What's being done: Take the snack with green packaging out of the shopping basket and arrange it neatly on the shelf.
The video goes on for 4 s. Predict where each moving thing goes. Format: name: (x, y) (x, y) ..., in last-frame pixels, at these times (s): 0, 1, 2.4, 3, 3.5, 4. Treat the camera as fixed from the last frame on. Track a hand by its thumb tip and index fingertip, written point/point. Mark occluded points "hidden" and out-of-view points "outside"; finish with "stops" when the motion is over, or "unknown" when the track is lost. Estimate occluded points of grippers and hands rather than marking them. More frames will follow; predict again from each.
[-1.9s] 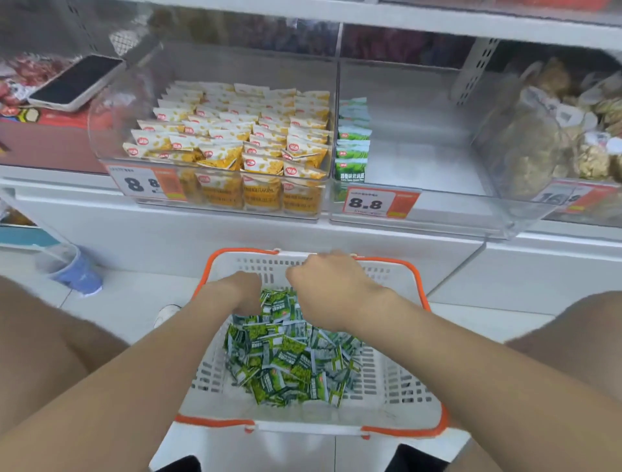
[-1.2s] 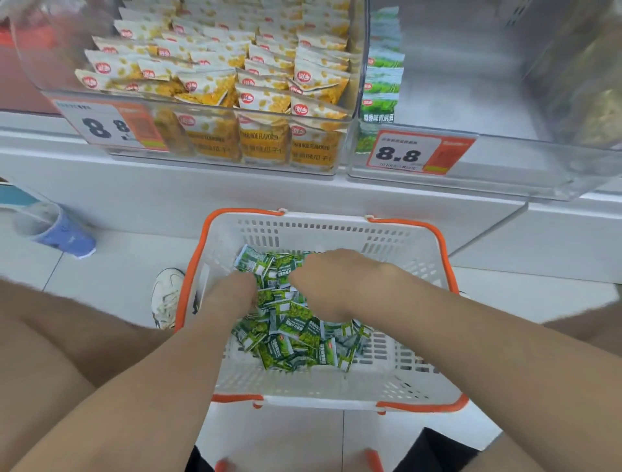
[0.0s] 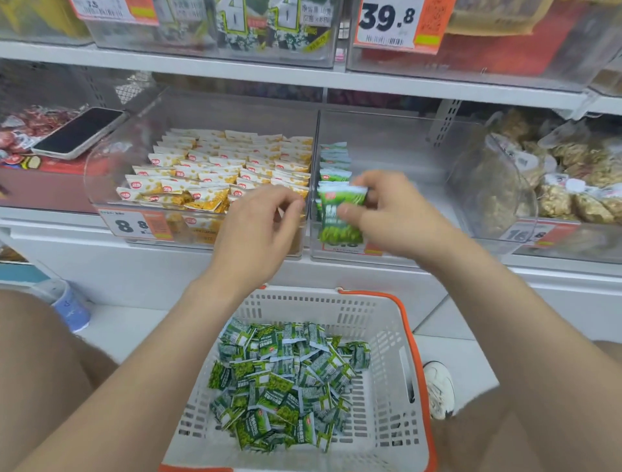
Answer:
green snack packet: hidden hidden hidden (309, 311) (331, 247) (336, 204)
left hand: (295, 203)/(300, 211) (298, 214)/(303, 216) (240, 342)/(241, 336) (308, 300)/(309, 302) (319, 207)/(308, 243) (306, 201)/(312, 191)
right hand: (337, 208)/(344, 203) (329, 207)/(363, 205) (280, 336)/(274, 337) (304, 339)/(316, 295) (320, 249)/(333, 248) (337, 207)/(343, 187)

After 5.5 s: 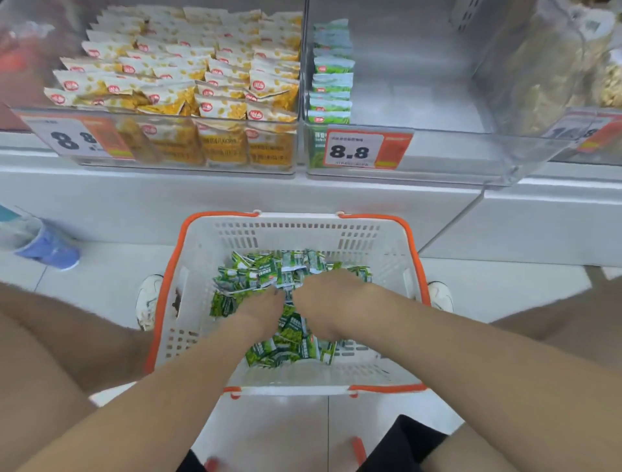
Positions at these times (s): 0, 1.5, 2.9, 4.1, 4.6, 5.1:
green snack packet: hidden (340, 82) (327, 121) (326, 142) stops
green snack packet: hidden hidden hidden hidden (293, 305) (331, 207)
left hand: (268, 321)/(276, 304) (307, 139)/(298, 117) (287, 141)/(295, 116) (255, 337)/(261, 338) (298, 281)/(296, 285) (310, 168)/(316, 188)
right hand: (320, 312)/(316, 310) (351, 80)/(350, 77) (323, 112)/(355, 116) (318, 309)/(316, 313) (326, 267)/(330, 269) (320, 219)/(327, 217)

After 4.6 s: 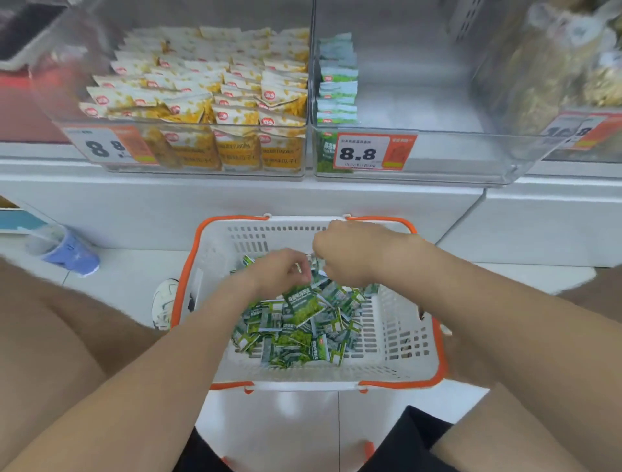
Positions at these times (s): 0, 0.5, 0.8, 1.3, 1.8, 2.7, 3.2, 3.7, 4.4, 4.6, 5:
green snack packet: (302, 300) (338, 200) (347, 143) (392, 40) (363, 56) (368, 49) stops
green snack packet: hidden hidden hidden hidden hidden hidden hidden hidden (357, 208) (365, 154) (392, 60)
left hand: (307, 278)/(305, 281) (317, 165)/(323, 184) (314, 99)/(322, 118) (339, 35)/(332, 36) (325, 51)/(339, 45) (328, 147)/(306, 159) (291, 289)/(295, 284) (307, 272)/(309, 272) (349, 217)/(332, 183) (356, 159)/(331, 150) (332, 92)/(325, 40)
right hand: (333, 260)/(338, 261) (328, 212)/(334, 211) (333, 134)/(333, 144) (390, 34)/(411, 34) (370, 59)/(379, 43) (355, 116)/(363, 124) (356, 281)/(362, 283) (352, 259)/(354, 261) (357, 218)/(375, 199) (366, 166)/(383, 157) (401, 63)/(416, 66)

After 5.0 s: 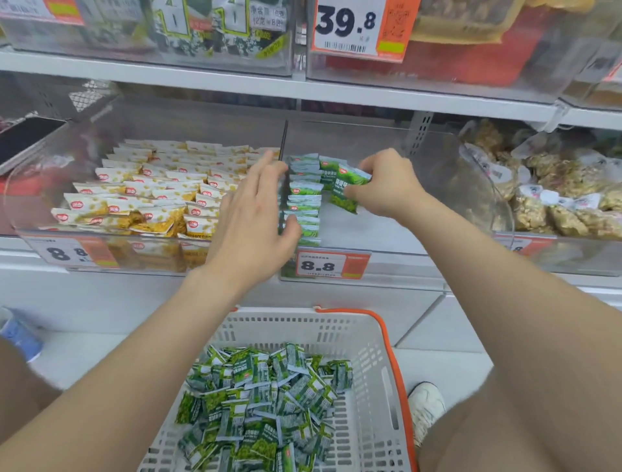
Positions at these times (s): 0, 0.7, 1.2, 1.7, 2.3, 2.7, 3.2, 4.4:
green snack packet: (348, 187) (332, 181) stops
green snack packet: hidden hidden hidden hidden hidden hidden (326, 346) (339, 196)
left hand: (293, 218)/(287, 177) (286, 217)/(295, 213) (290, 202)/(290, 178) (306, 319)/(298, 316) (279, 366)/(287, 367) (282, 373)/(294, 378) (319, 328)/(322, 334) (293, 190)/(293, 187)
right hand: (355, 190)/(369, 193) (336, 181)/(353, 161) (352, 177)/(349, 185) (323, 354)/(330, 353) (328, 349)/(324, 348) (336, 354)/(334, 355) (345, 341)/(362, 330) (341, 200)/(354, 192)

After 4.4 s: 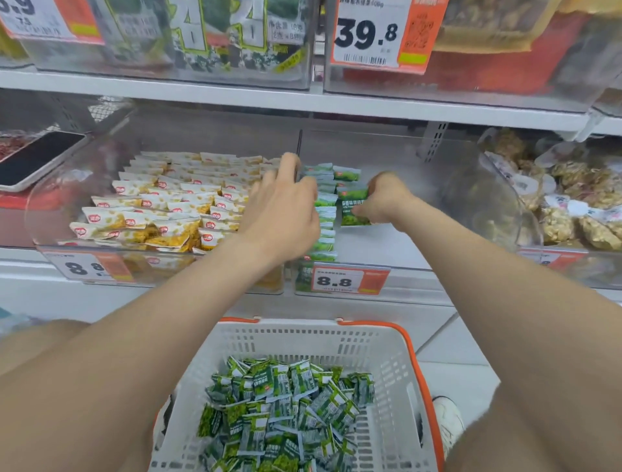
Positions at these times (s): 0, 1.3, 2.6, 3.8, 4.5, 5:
green snack packet: (354, 206) (349, 191) stops
green snack packet: hidden hidden (309, 365) (355, 216) (346, 204) (346, 201)
left hand: (308, 203)/(309, 199) (321, 302)/(288, 306) (316, 372)/(314, 366) (303, 228)/(303, 190) (296, 212)/(303, 197) (290, 219)/(303, 205)
right hand: (356, 211)/(369, 202) (342, 362)/(367, 374) (348, 348)/(348, 352) (351, 213)/(368, 205) (337, 198)/(367, 189) (377, 186)/(371, 193)

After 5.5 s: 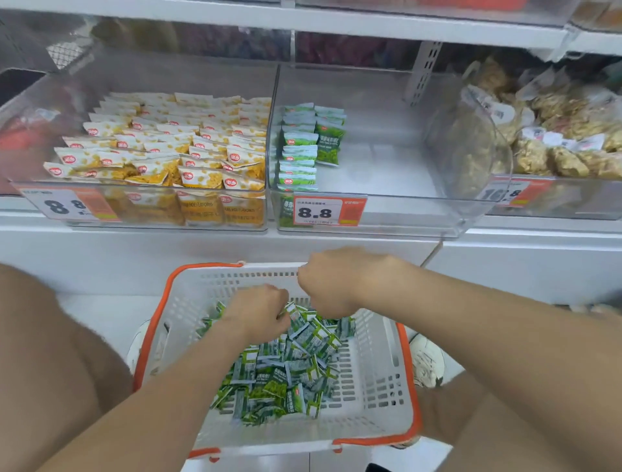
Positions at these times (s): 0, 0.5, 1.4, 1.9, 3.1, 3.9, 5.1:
green snack packet: hidden hidden (336, 275) (332, 164) (326, 152) stops
left hand: (285, 307)/(274, 310) (242, 334)/(258, 320) (332, 298)/(323, 266) (335, 187)/(305, 169) (285, 165)/(280, 151) (254, 335)/(256, 331) (300, 275)/(306, 243)
right hand: (324, 288)/(328, 292) (317, 291)/(314, 294) (335, 284)/(357, 269) (323, 181)/(328, 172) (349, 143)/(353, 152) (312, 306)/(312, 311) (306, 281)/(320, 270)

